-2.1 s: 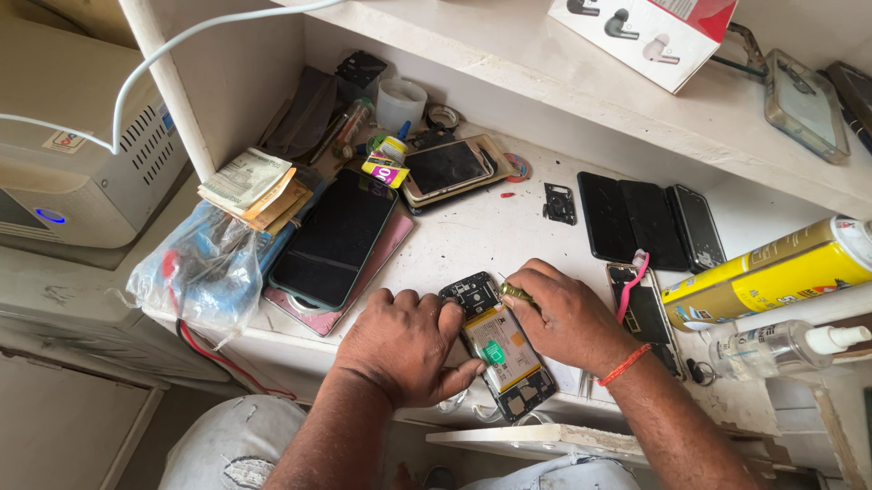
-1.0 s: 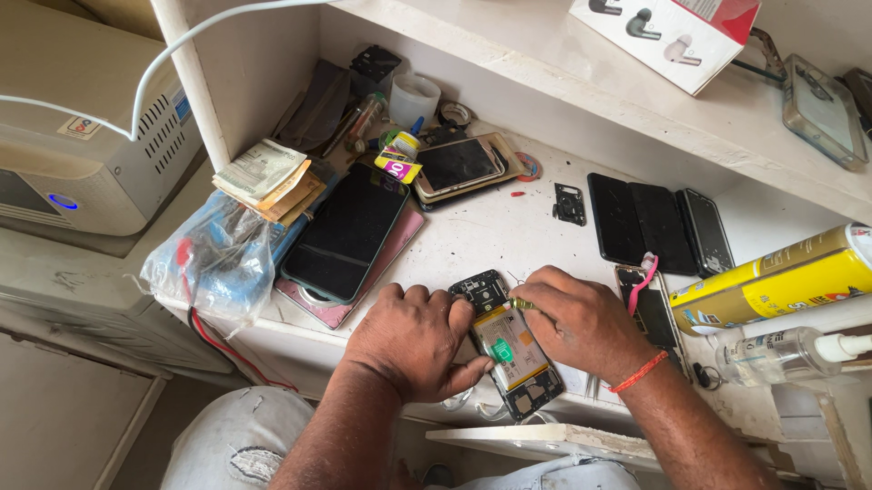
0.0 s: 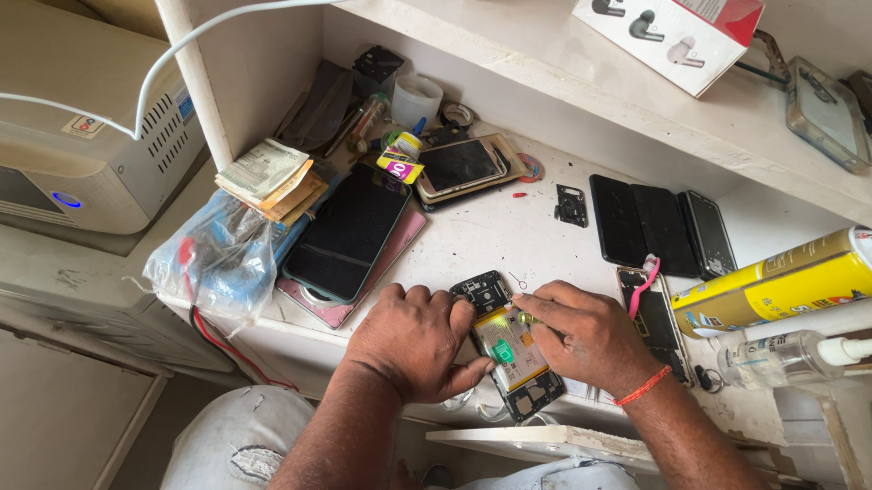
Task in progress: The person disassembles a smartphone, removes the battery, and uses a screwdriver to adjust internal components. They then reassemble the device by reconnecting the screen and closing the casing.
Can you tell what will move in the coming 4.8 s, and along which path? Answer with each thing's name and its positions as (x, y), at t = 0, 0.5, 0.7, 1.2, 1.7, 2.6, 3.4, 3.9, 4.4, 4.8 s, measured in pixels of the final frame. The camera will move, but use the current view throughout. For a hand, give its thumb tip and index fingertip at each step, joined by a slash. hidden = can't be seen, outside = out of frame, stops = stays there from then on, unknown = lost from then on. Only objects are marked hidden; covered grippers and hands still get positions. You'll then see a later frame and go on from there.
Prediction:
yellow-green precision screwdriver: (525, 317) (521, 321) (525, 316) (582, 254) (582, 292) (573, 291) (573, 291) (561, 276) (556, 271) (545, 268)
right hand: (541, 322)/(515, 300) (538, 321)/(515, 304) (539, 321)/(515, 300) (565, 262)/(553, 269) (592, 279)/(647, 257) (576, 282)/(605, 264) (573, 282)/(603, 264) (546, 268)/(580, 229) (529, 274)/(554, 245) (520, 265)/(538, 246)

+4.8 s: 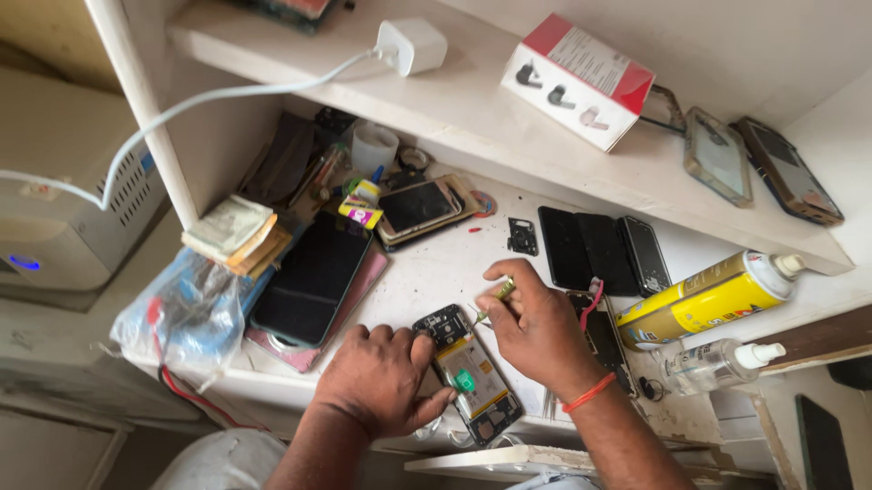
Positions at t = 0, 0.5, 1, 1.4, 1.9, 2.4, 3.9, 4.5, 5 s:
yellow-green precision screwdriver: (496, 298) (495, 305) (493, 308) (493, 306) (487, 304) (499, 305) (550, 314) (517, 335) (517, 335)
left hand: (448, 395)/(411, 354) (445, 396)/(411, 351) (442, 399)/(410, 354) (439, 392)/(416, 341) (437, 388)/(413, 340) (437, 387)/(414, 331) (437, 389)/(405, 336) (434, 388)/(400, 362) (434, 390)/(400, 362)
right hand: (473, 296)/(488, 278) (480, 303)/(498, 291) (470, 306)/(491, 290) (474, 303)/(485, 277) (474, 304)/(479, 283) (478, 306)/(499, 289) (531, 307)/(549, 309) (540, 326)/(546, 324) (588, 381)/(614, 361)

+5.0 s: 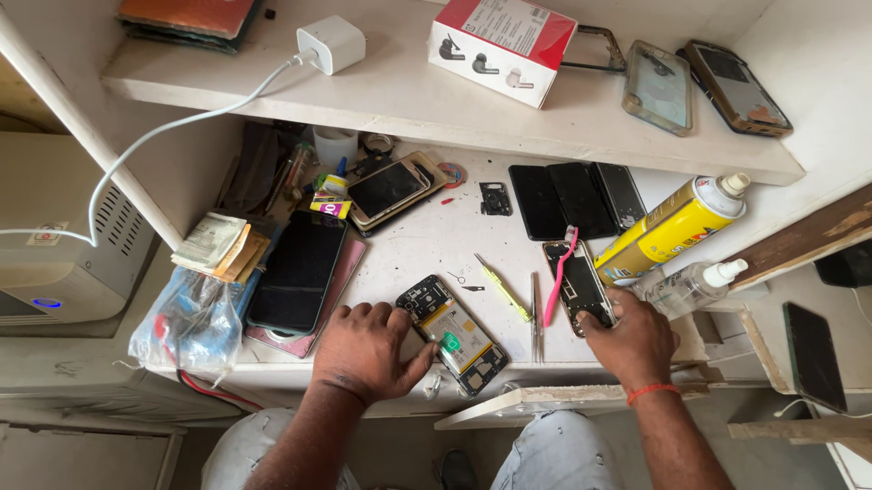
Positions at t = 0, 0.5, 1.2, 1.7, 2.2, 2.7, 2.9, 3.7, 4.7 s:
rose-gold phone back cover: (580, 287) (576, 268) (475, 266) (427, 286) (412, 274) (418, 276) (419, 277) (419, 281) (414, 283)
left hand: (430, 349)/(397, 330) (431, 349)/(398, 333) (430, 337)/(394, 305) (390, 288)/(378, 285) (377, 282)/(364, 281) stops
right hand: (582, 318)/(606, 296) (593, 293)/(591, 269) (516, 286)/(517, 264) (469, 281)/(465, 266) (467, 305)/(464, 286) (465, 298)/(458, 289) (463, 300)/(456, 293) (458, 303)/(453, 297) (451, 304)/(443, 301)

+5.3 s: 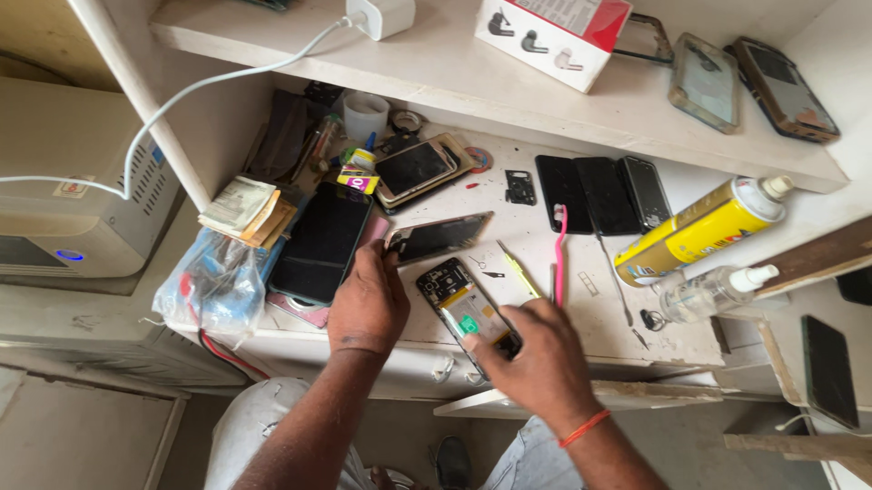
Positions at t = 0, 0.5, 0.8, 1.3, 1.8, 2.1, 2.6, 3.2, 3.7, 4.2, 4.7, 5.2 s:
opened smartphone with exposed battery: (467, 316) (476, 308) (478, 310) (488, 299) (484, 283) (483, 279) (467, 271) (457, 263) (441, 255) (429, 257) stops
rose-gold phone back cover: (439, 238) (446, 266) (450, 261) (449, 258) (443, 248) (429, 242) (433, 246) (434, 258) (419, 249) (406, 257) (409, 262) (415, 263)
left hand: (394, 259)/(379, 250) (396, 294)/(393, 261) (388, 291)/(394, 261) (391, 294)/(399, 271) (417, 289)/(402, 273) (415, 282)/(402, 261) (424, 290)/(413, 270) (455, 326)/(417, 256) (423, 269)/(416, 257) (413, 269)/(429, 269) (410, 270)/(429, 279) (415, 269)/(432, 282)
right hand: (473, 342)/(506, 313) (460, 335)/(493, 306) (478, 304)/(482, 299) (495, 292)/(497, 289) (493, 282)/(496, 280) (496, 279)/(501, 276) (480, 268)/(488, 266) (456, 277)/(470, 269) (439, 298)/(440, 258) (428, 304)/(437, 254) (426, 301)/(454, 245) (423, 303)/(449, 247)

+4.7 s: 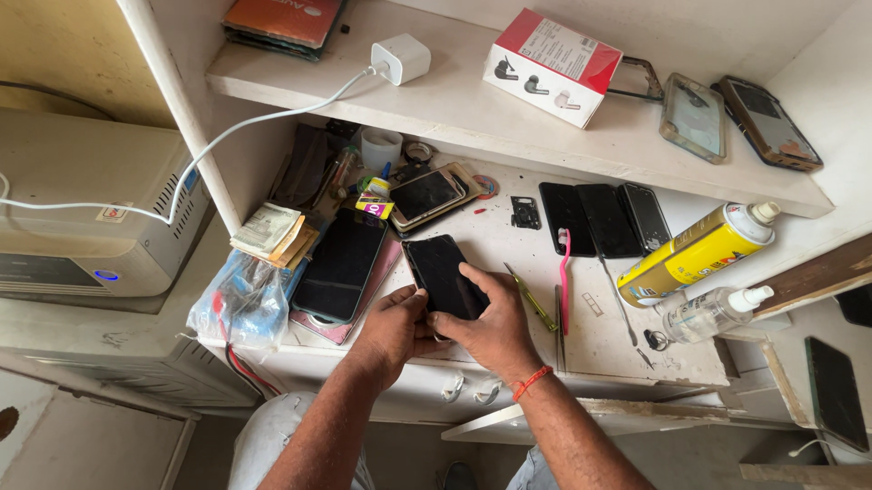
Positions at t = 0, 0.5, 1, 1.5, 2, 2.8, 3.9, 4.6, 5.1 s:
opened smartphone with exposed battery: (444, 278) (440, 276) (437, 280) (430, 278) (407, 274) (433, 276) (473, 293) (484, 297) (465, 309)
left hand: (421, 291)/(439, 299) (426, 290)/(442, 302) (429, 291)/(443, 297) (418, 291)/(434, 289) (408, 262)/(442, 284) (393, 265)/(435, 276) (444, 255)/(432, 274) (389, 260)/(425, 267) (391, 265)/(432, 277)
right hand: (437, 320)/(463, 267) (433, 322)/(458, 270) (475, 296)/(478, 264) (468, 304)/(460, 310) (431, 316)/(429, 304) (472, 308)/(465, 310) (482, 297)/(466, 290) (488, 313)/(490, 311) (467, 302)/(466, 286)

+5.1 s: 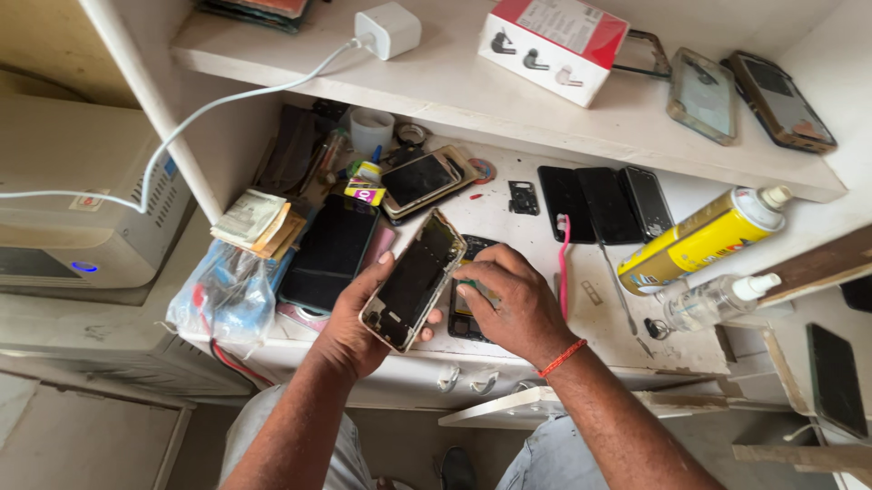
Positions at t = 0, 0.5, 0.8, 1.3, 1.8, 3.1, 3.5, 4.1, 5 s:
rose-gold phone back cover: (413, 279) (416, 282) (414, 281) (415, 279) (416, 282) (430, 275) stops
left hand: (383, 253)/(425, 265) (390, 256)/(429, 266) (387, 257)/(427, 268) (386, 256)/(426, 263) (388, 258)/(428, 268) (430, 270)/(424, 268) (432, 274)/(428, 273) (433, 272)/(433, 277) (427, 272)/(440, 287)
right hand: (463, 291)/(461, 275) (462, 291)/(448, 288) (466, 289)/(449, 289) (477, 282)/(456, 270) (460, 291)/(452, 284) (481, 309)/(496, 299) (479, 304)/(494, 306) (476, 285)/(495, 277) (469, 287)/(466, 299)

